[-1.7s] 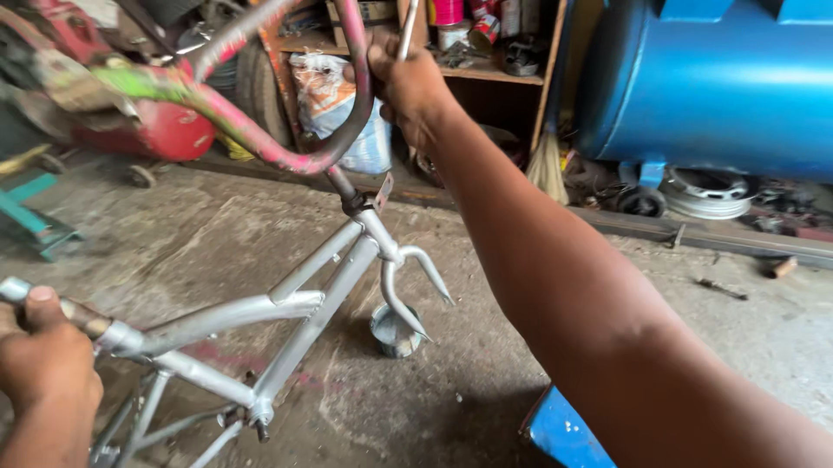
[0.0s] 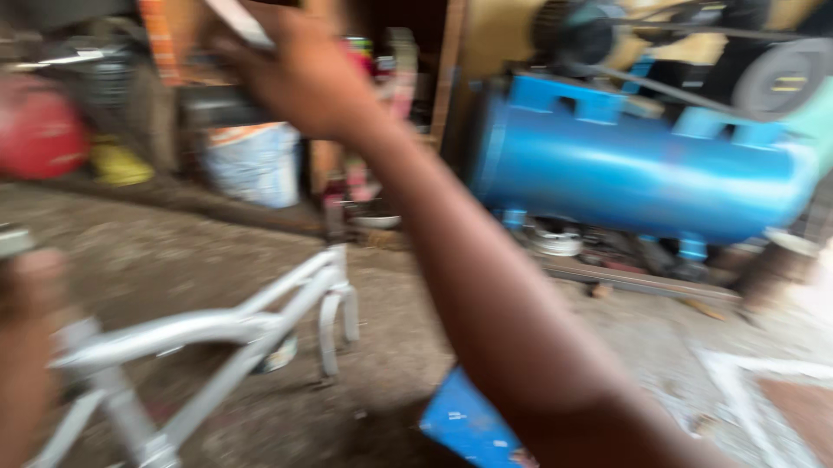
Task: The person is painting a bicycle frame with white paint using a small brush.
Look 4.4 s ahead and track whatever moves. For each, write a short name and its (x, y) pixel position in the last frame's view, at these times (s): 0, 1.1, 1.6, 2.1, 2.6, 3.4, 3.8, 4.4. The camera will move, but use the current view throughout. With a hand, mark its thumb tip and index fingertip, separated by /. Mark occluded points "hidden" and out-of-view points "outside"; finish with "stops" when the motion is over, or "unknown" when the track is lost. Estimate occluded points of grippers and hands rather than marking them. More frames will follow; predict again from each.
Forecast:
silver-white bicycle frame with pink handlebars: (271, 325) (186, 369) (202, 357) (249, 314) (246, 315) (252, 306) stops
small open paint can: (279, 354) (279, 354) (279, 354) (279, 354) (279, 354) (279, 354) (270, 337) (282, 351)
small thin paint brush: (241, 21) hidden hidden hidden (231, 120) (330, 328) (332, 329) (366, 315)
right hand: (224, 48)/(226, 35) (328, 158)/(339, 145) (341, 161)/(348, 144) (331, 168)/(333, 145) (255, 168)/(256, 152) (288, 333)/(298, 332) (289, 341)/(293, 345) (323, 350)/(325, 352)

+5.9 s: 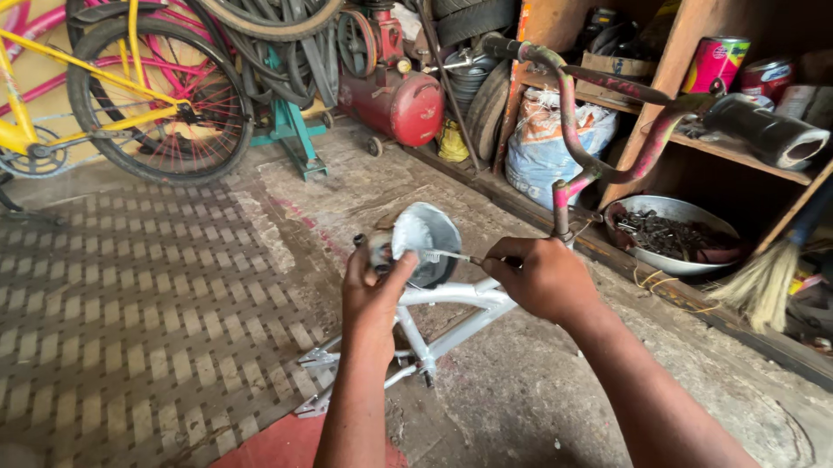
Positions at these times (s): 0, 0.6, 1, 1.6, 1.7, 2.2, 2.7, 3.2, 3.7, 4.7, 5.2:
small open paint can: (419, 247) (483, 279) (510, 295) (522, 297) (521, 296) (522, 297) (520, 297) (518, 283) (527, 288) (541, 293) (510, 298)
small thin paint brush: (463, 257) (630, 284) (603, 299) (584, 279) (595, 272) (597, 290) (582, 282) (571, 287) (605, 290) (587, 271) (553, 274)
left hand: (409, 258)/(381, 237) (459, 275)/(454, 282) (479, 303)/(468, 312) (482, 308)/(471, 316) (481, 308)/(470, 315) (483, 309)/(470, 318) (482, 310)/(468, 319) (495, 299)/(480, 303) (502, 307)/(489, 311) (482, 289)/(476, 295) (462, 297)/(439, 289)
right hand: (489, 268)/(491, 264) (651, 300)/(647, 294) (611, 297)/(603, 292) (602, 281)/(596, 278) (611, 276)/(605, 275) (607, 286)/(601, 290) (597, 277)/(591, 286) (585, 294)/(585, 296) (621, 291)/(613, 290) (588, 292)/(588, 276) (563, 299)/(558, 286)

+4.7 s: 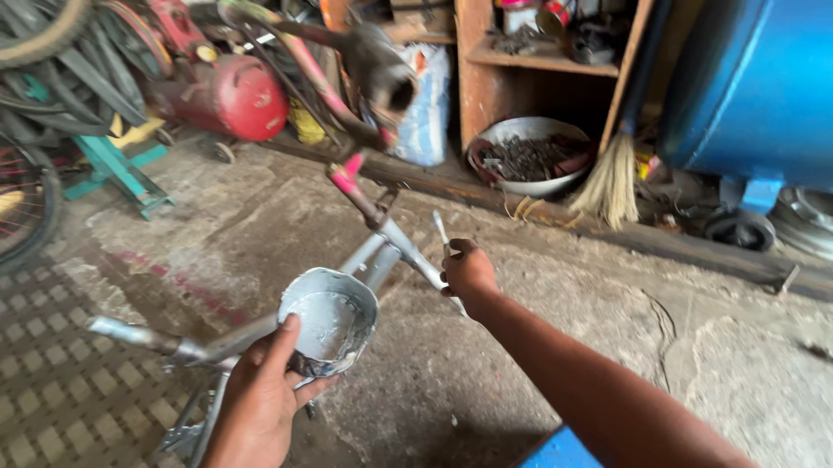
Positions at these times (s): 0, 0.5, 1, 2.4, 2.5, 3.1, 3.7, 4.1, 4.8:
small open paint can: (327, 322) (297, 344) (231, 340) (253, 342) (254, 342) (259, 345) (258, 348) (266, 341) (267, 345)
small thin paint brush: (444, 239) (402, 259) (286, 334) (435, 247) (436, 250) (440, 254) (443, 260) (401, 307) (385, 299)
left hand: (291, 322)/(304, 322) (263, 345)/(253, 333) (224, 348)/(195, 329) (221, 343)/(219, 345) (222, 343)/(218, 346) (228, 344)/(225, 348) (232, 347)/(229, 346) (242, 342)/(235, 340) (242, 343)/(235, 345)
right hand: (449, 260)/(447, 243) (418, 281)/(411, 269) (313, 325)/(298, 319) (457, 248)/(451, 244) (457, 251)/(451, 247) (454, 257)/(448, 252) (453, 264)/(446, 259) (421, 299)/(414, 302) (407, 309)/(403, 307)

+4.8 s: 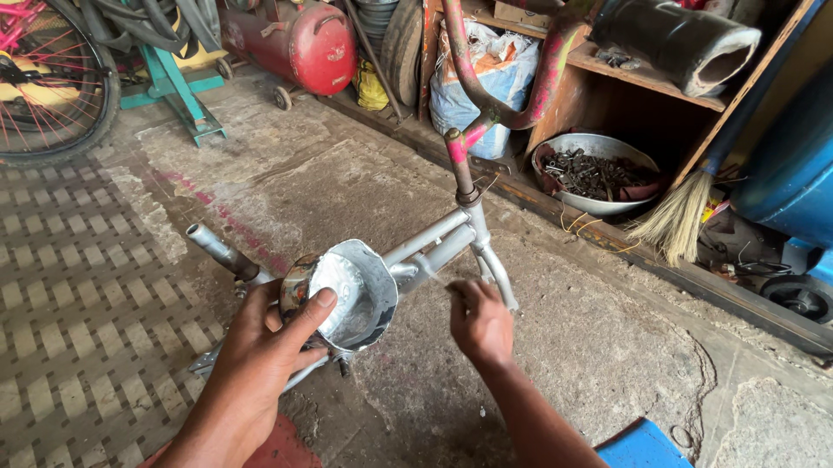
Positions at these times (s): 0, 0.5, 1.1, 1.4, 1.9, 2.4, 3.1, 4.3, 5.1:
small open paint can: (344, 296) (344, 293) (343, 291) (342, 293) (338, 293) (335, 290) (334, 289) (258, 300) (256, 309)
small thin paint brush: (439, 278) (462, 258) (478, 245) (443, 272) (438, 276) (490, 247) (506, 247) (416, 276) (425, 285)
left hand: (327, 290)/(309, 290) (323, 285)/(308, 290) (320, 285)/(307, 283) (320, 285)/(306, 284) (316, 288)/(304, 288) (314, 284)/(299, 288) (310, 282)/(297, 276) (245, 300)/(215, 291) (243, 306)/(212, 301)
right hand: (459, 292)/(454, 290) (477, 283)/(473, 279) (483, 274)/(481, 268) (468, 284)/(460, 283) (466, 282)/(459, 277) (503, 262)/(502, 253) (511, 261)/(510, 252) (428, 302)/(428, 291) (436, 309)/(433, 298)

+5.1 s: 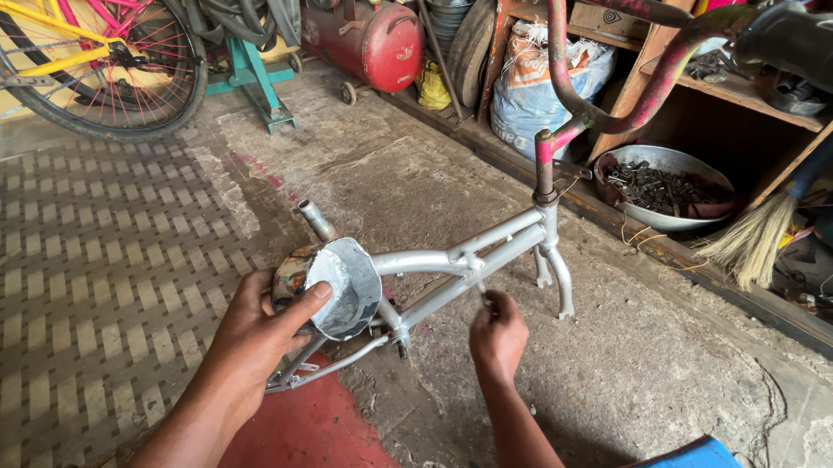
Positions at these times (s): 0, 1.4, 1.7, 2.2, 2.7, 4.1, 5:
small open paint can: (332, 289) (325, 306) (290, 286) (273, 289) (260, 293) (245, 304) (247, 301)
small thin paint brush: (480, 285) (375, 307) (406, 294) (401, 298) (401, 295) (388, 285) (385, 259)
left hand: (325, 284)/(290, 278) (328, 315)/(283, 287) (280, 284)/(254, 285) (257, 285)/(235, 289) (240, 292)/(225, 290) (224, 305)/(204, 298) (225, 304)/(207, 298)
right hand: (490, 309)/(487, 299) (388, 317)/(382, 310) (426, 312)/(420, 304) (412, 322)/(414, 310) (405, 315)/(403, 305) (403, 296)/(399, 288) (404, 274)/(401, 261)

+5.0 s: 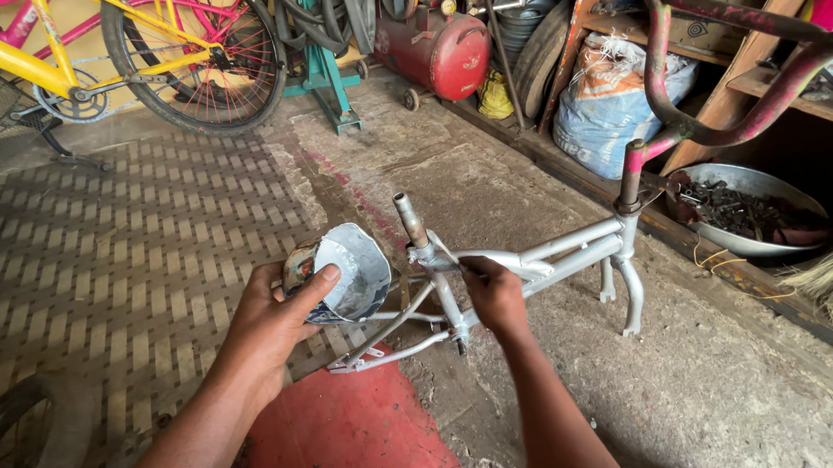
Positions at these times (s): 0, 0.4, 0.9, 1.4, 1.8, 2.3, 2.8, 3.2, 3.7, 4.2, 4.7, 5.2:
small open paint can: (341, 273) (342, 276) (338, 272) (345, 272) (379, 279) (585, 269) (647, 271) (615, 249) (555, 214) (487, 187) (435, 196) (322, 169)
small thin paint brush: (450, 255) (446, 256) (468, 268) (439, 286) (457, 280) (651, 274) (770, 259) (690, 257) (608, 245) (557, 319) (440, 354) (415, 335)
left hand: (329, 271)/(304, 268) (330, 273)/(304, 269) (325, 271)/(299, 266) (336, 270)/(309, 265) (364, 279)/(343, 270) (578, 270)/(535, 260) (644, 270)/(609, 256) (604, 253)/(580, 228) (551, 217)/(527, 199) (472, 168)/(464, 181) (415, 175)/(426, 203) (272, 136)/(327, 161)
right hand: (468, 270)/(465, 258) (460, 275)/(458, 263) (476, 294)/(474, 283) (453, 300)/(451, 293) (475, 300)/(475, 291) (669, 290)/(668, 275) (821, 292)/(824, 276) (735, 281)/(733, 267) (642, 267)/(642, 252) (569, 333)/(557, 328) (453, 371)/(449, 354) (423, 351)/(419, 331)

